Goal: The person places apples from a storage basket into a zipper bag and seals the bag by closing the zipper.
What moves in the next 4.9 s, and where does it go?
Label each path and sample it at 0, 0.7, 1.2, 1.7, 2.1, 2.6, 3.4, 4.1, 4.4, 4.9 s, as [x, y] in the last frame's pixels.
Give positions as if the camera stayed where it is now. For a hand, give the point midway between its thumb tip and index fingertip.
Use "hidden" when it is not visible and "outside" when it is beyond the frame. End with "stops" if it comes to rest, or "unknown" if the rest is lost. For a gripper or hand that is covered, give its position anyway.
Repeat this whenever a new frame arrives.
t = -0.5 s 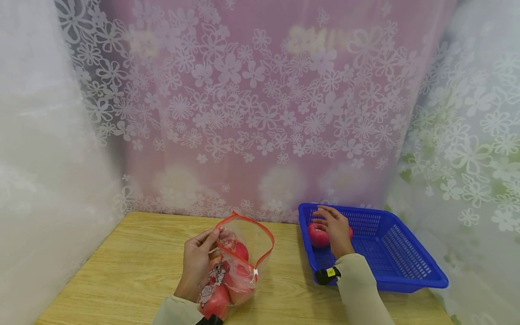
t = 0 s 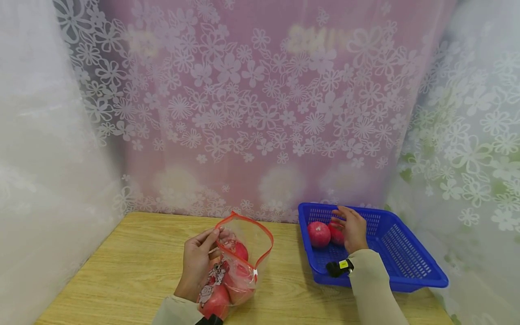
red apple: [336, 234] [336, 234] [336, 234] [336, 234] [336, 234] [340, 231] [340, 229] [341, 224] stops
right hand: [343, 206] [361, 210] [361, 213] unknown

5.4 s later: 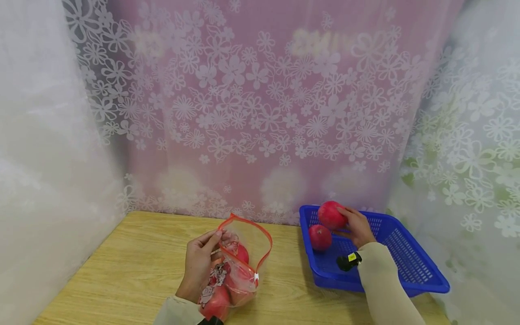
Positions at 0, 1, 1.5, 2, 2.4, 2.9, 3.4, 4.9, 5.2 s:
red apple: [332, 216] [312, 217] [292, 217] [272, 222] [262, 230] [257, 239] [255, 244] [252, 251] [252, 251]
right hand: [344, 206] [325, 206] [302, 205] [278, 210] [265, 217] [258, 229] [260, 231] [312, 210] [319, 209]

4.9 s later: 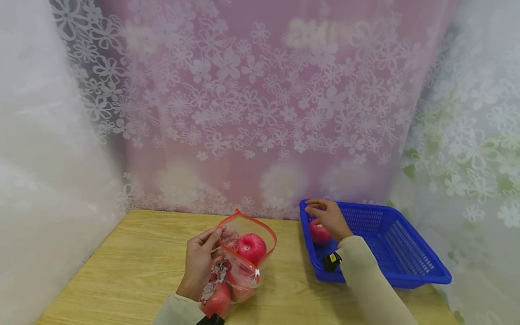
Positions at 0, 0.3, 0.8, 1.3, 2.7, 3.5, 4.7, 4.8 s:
red apple: [319, 232] [319, 232] [319, 232] [319, 232] [320, 231] [320, 232] [320, 216] [320, 215]
right hand: [311, 205] [319, 204] [328, 205] [333, 213] [324, 223] [327, 223] [328, 207] [328, 204]

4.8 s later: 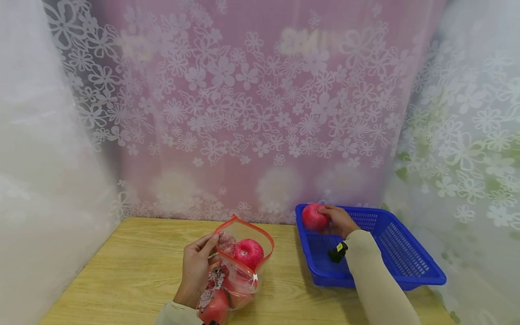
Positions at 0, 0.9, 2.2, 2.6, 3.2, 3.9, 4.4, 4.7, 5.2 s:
red apple: [315, 218] [301, 211] [270, 227] [260, 235] [253, 245] [251, 249] stops
right hand: [323, 207] [310, 200] [275, 214] [263, 222] [256, 228] [262, 228] [271, 230] [272, 245] [260, 281]

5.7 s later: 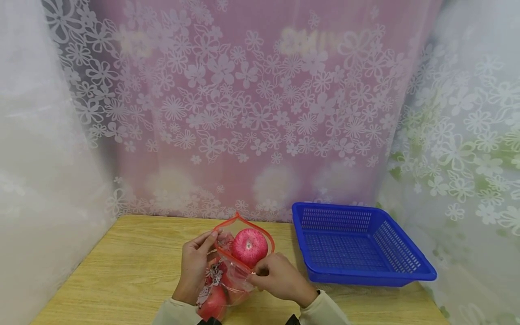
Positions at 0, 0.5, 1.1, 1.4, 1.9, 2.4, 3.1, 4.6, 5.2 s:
clear zipper bag with red seal: [233, 265] [232, 265] [229, 267] [228, 267] [230, 268] [232, 262] [237, 242] [226, 251] [227, 252]
red apple: [249, 246] [249, 244] [248, 243] [248, 243] [250, 243] [249, 235] [250, 219] [239, 244] [243, 245]
left hand: [225, 229] [224, 227] [230, 218] [242, 219] [244, 222] [230, 206] [203, 196] [186, 213] [191, 208]
right hand: [257, 282] [262, 276] [261, 273] [260, 274] [264, 270] [274, 248] [287, 218] [279, 232] [278, 231]

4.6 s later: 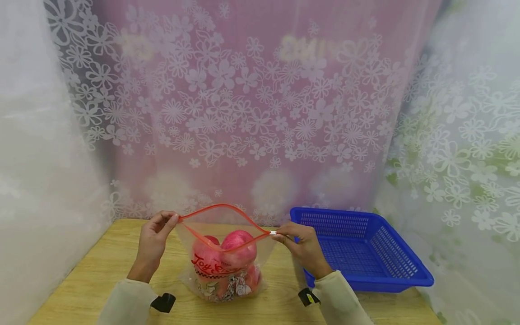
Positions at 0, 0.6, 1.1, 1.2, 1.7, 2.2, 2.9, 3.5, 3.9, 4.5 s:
clear zipper bag with red seal: [225, 255] [226, 256] [229, 258] [230, 260] [235, 259] [236, 262] [236, 267] [240, 273] stops
red apple: [207, 249] [207, 248] hidden hidden hidden hidden hidden [221, 259] [221, 265] [221, 265]
red apple: [238, 248] [242, 250] [242, 251] [242, 251] [247, 253] [246, 255] [248, 255] [250, 257] [250, 259] [255, 261]
left hand: [185, 216] [190, 212] [245, 219] [259, 224] [272, 239] [271, 239] [264, 235] [258, 234] [250, 235] [210, 228]
right hand: [278, 236] [278, 235] [275, 235] [274, 235] [274, 235] [271, 236] [267, 235] [271, 236] [276, 238] [291, 240]

